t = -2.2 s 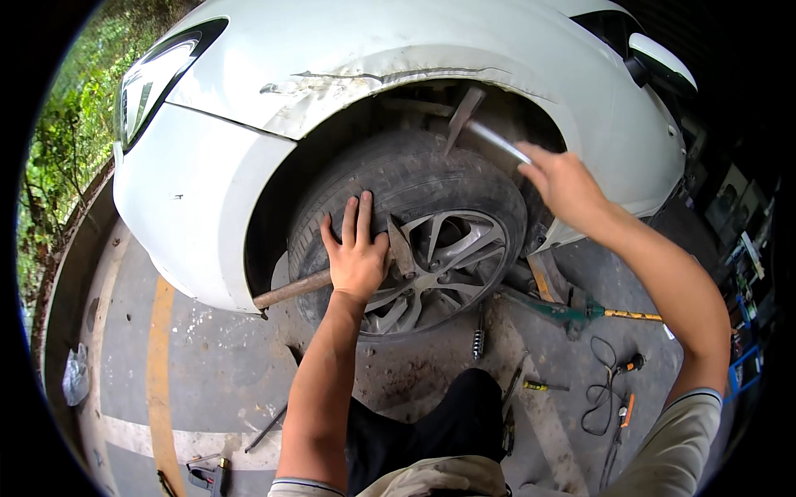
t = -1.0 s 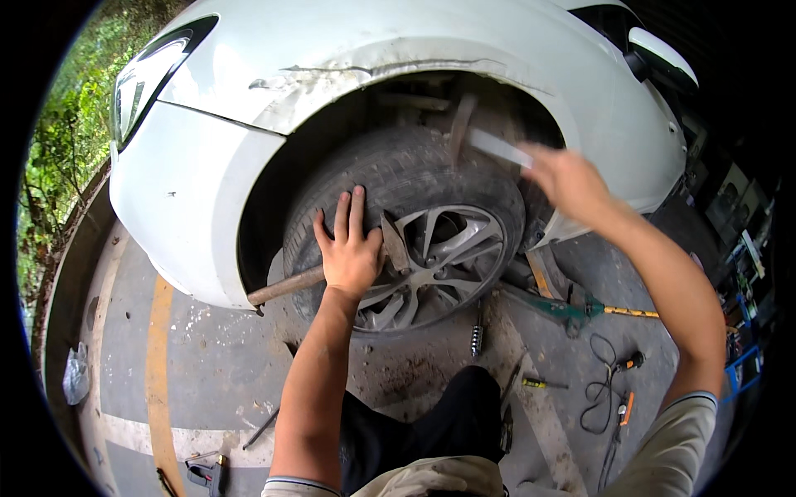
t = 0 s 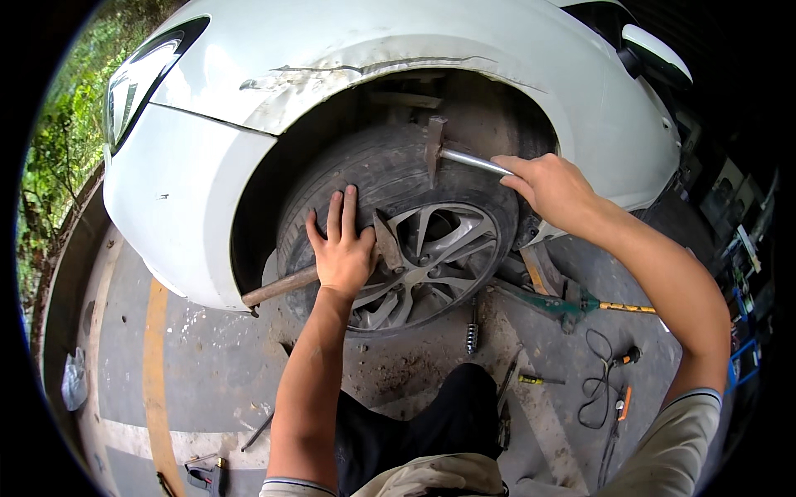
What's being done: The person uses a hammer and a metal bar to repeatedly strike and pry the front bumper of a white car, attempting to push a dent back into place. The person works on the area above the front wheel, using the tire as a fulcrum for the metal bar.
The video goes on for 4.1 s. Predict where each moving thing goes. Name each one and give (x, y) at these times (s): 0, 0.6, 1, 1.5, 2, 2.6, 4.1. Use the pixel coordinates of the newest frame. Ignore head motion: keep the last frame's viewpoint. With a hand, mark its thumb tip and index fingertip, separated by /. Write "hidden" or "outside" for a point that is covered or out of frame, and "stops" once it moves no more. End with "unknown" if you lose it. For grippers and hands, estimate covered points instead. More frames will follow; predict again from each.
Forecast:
steel-handled pick hammer with black grip: (473, 162) (507, 127) (497, 162) (511, 143) (516, 129) (517, 146) (536, 134)
right hand: (511, 170)/(507, 155) (535, 151)/(536, 143) (526, 181)/(548, 185) (525, 173)/(542, 176) (534, 159)/(549, 162) (535, 171)/(551, 176) (555, 163)/(565, 173)

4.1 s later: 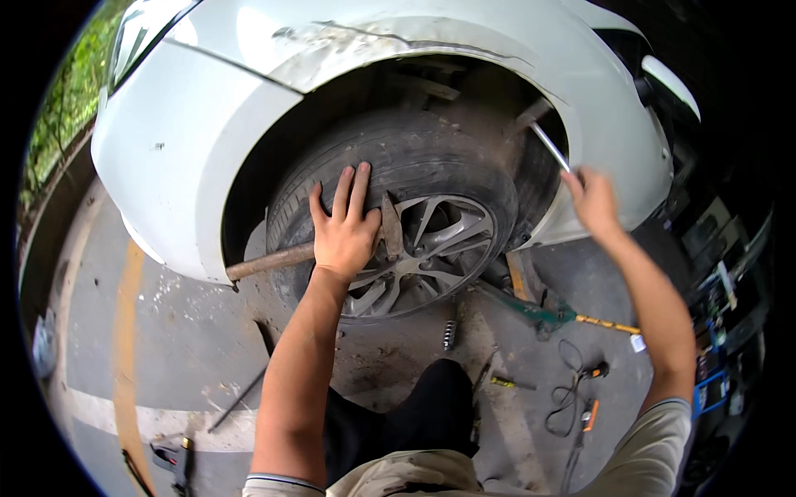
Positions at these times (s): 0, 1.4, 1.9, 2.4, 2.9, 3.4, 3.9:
steel-handled pick hammer with black grip: (550, 145) (388, 442) (560, 283) (530, 169) (505, 166) (507, 193) (513, 150)
wooden-handled hammer: (315, 250) (328, 261) (320, 254) (321, 245) stops
right hand: (563, 176)/(571, 186) (379, 445)/(381, 454) (541, 306)/(542, 311) (550, 203)/(545, 209) (532, 196)/(518, 179) (538, 202)/(528, 190) (529, 180)/(523, 165)

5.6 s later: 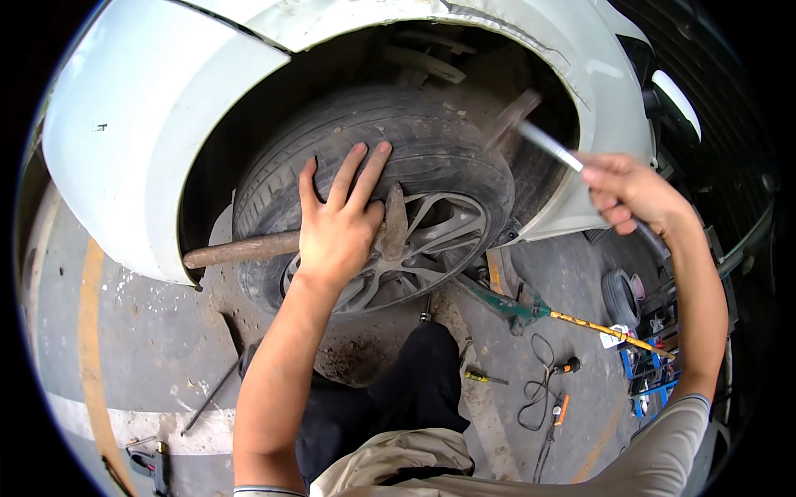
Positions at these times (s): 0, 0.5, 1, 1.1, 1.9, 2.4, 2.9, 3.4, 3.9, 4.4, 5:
steel-handled pick hammer with black grip: (556, 150) (541, 174) (528, 196) (554, 147) (526, 208) (543, 182) (569, 141) (573, 143) (542, 197) (573, 138) (562, 162)
right hand: (583, 177)/(568, 166) (566, 200)/(555, 177) (551, 225)/(536, 205) (569, 175)/(565, 153) (554, 232)/(538, 210) (561, 213)/(553, 189) (588, 167)/(580, 147) (590, 170)/(581, 150) (561, 225)/(550, 198) (590, 166)/(583, 145) (581, 196)/(572, 170)

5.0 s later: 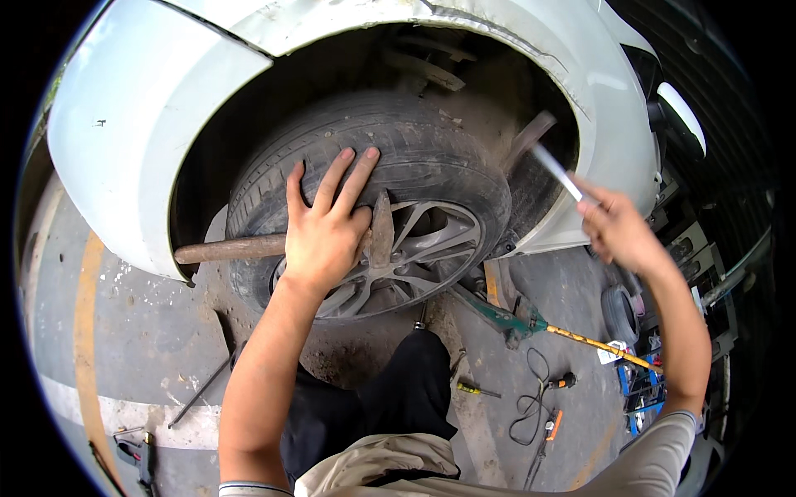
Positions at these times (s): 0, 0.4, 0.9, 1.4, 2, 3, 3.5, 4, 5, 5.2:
steel-handled pick hammer with black grip: (560, 174) (557, 219) (557, 204) (601, 145) (615, 135) (471, 235) (461, 190) (442, 148) (420, 168) (357, 114)
wooden-handled hammer: (285, 244) (285, 244) (283, 244) (287, 246) (284, 245) (281, 220) (300, 203) (286, 220) (300, 220) (281, 223)
left hand: (357, 233)/(356, 224) (358, 228)/(355, 224) (359, 225)/(354, 224) (366, 226)/(360, 226) (357, 222)/(355, 221) (323, 216)/(337, 177) (320, 200)/(319, 144) (312, 213)/(311, 142) (315, 204)/(322, 141) (314, 205)/(316, 139)
right hand: (578, 210)/(571, 182) (580, 234)/(602, 226) (589, 205)/(615, 202) (619, 159)/(641, 163) (635, 151)/(658, 156) (461, 241)/(436, 272) (472, 195)/(441, 226) (439, 141)/(444, 177) (427, 170)/(396, 197) (367, 103)/(325, 153)

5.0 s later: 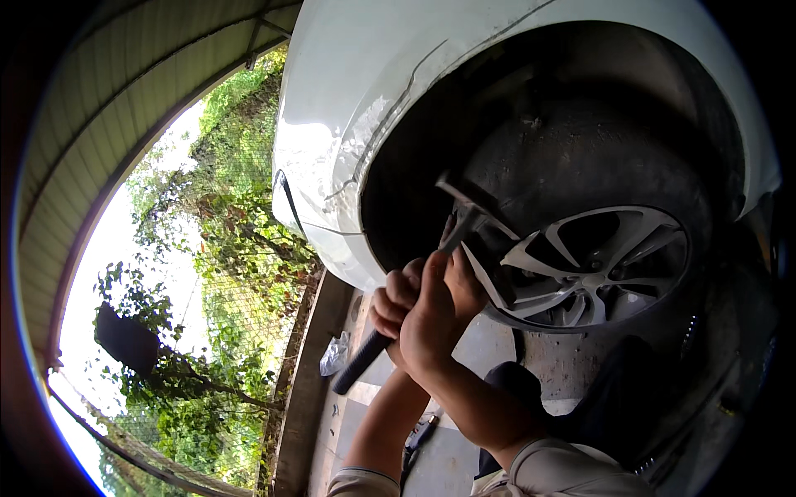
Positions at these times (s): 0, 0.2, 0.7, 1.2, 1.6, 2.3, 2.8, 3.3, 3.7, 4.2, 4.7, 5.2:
steel-handled pick hammer with black grip: (438, 258) (382, 262) (395, 264) (401, 265) (406, 262) (395, 246) (385, 239) (450, 236) (426, 237) (402, 212) (428, 220) (437, 198)
wooden-handled hammer: (473, 278) (454, 287) (458, 285) (459, 287) (457, 285) (457, 283) (457, 285) (473, 278) (460, 290) (461, 284) (456, 291) (467, 287)
left hand: (489, 259)/(460, 222) (483, 263)/(452, 226) (486, 267)/(452, 229) (490, 264)/(457, 226) (487, 266)/(456, 227) (490, 262)/(462, 226) (489, 269)/(455, 230) (489, 265)/(455, 226) (482, 270)/(454, 234) (488, 268)/(453, 229) (474, 268)/(447, 234) (486, 266)/(454, 230)
right hand: (443, 257)/(416, 291) (385, 252)/(371, 292) (400, 249)/(382, 293) (402, 262)/(385, 301) (396, 253)/(378, 293) (394, 239)/(388, 282) (384, 227)/(374, 274) (460, 217)/(428, 250) (432, 225)/(410, 266) (403, 203)/(382, 244) (431, 205)/(405, 247) (448, 184)/(432, 241)

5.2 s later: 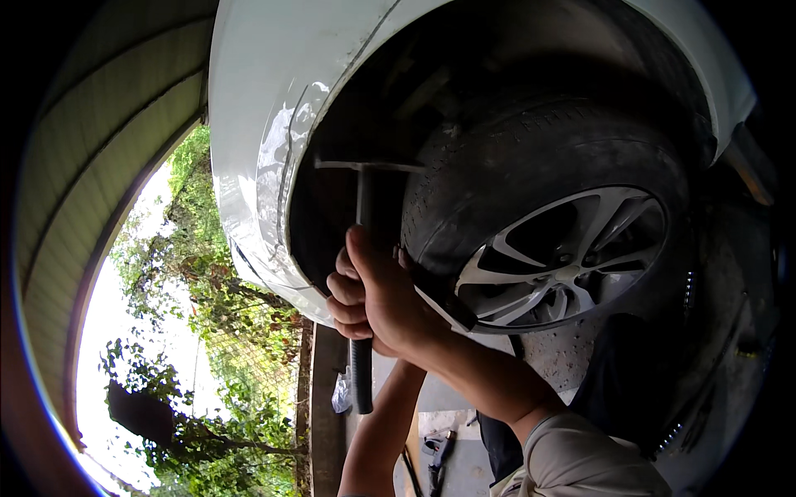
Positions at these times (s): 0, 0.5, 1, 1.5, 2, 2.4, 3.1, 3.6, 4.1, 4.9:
steel-handled pick hammer with black grip: (363, 236) (449, 271) (367, 232) (359, 278) (365, 307) (379, 316) (415, 201) (659, 354) (682, 323) (612, 457)
wooden-handled hammer: (435, 306) (432, 303) (428, 301) (451, 298) (462, 290) (459, 287) (463, 286) (565, 366) (597, 356) (597, 356)
left hand: (452, 280)/(409, 251) (451, 281)/(406, 252) (447, 276)/(406, 246) (453, 277)/(414, 245) (467, 276)/(429, 239) (466, 270)/(444, 234) (482, 271)/(445, 239) (595, 364)/(596, 358) (557, 247)/(538, 210) (375, 335)/(363, 304)
right hand: (370, 220)/(370, 280) (462, 249)/(421, 294) (368, 216)/(343, 264) (351, 265)/(350, 308) (361, 305)/(371, 331) (376, 312)/(380, 336) (432, 229)/(437, 226) (653, 355)/(653, 366) (664, 359)/(666, 370) (610, 460)/(602, 478)

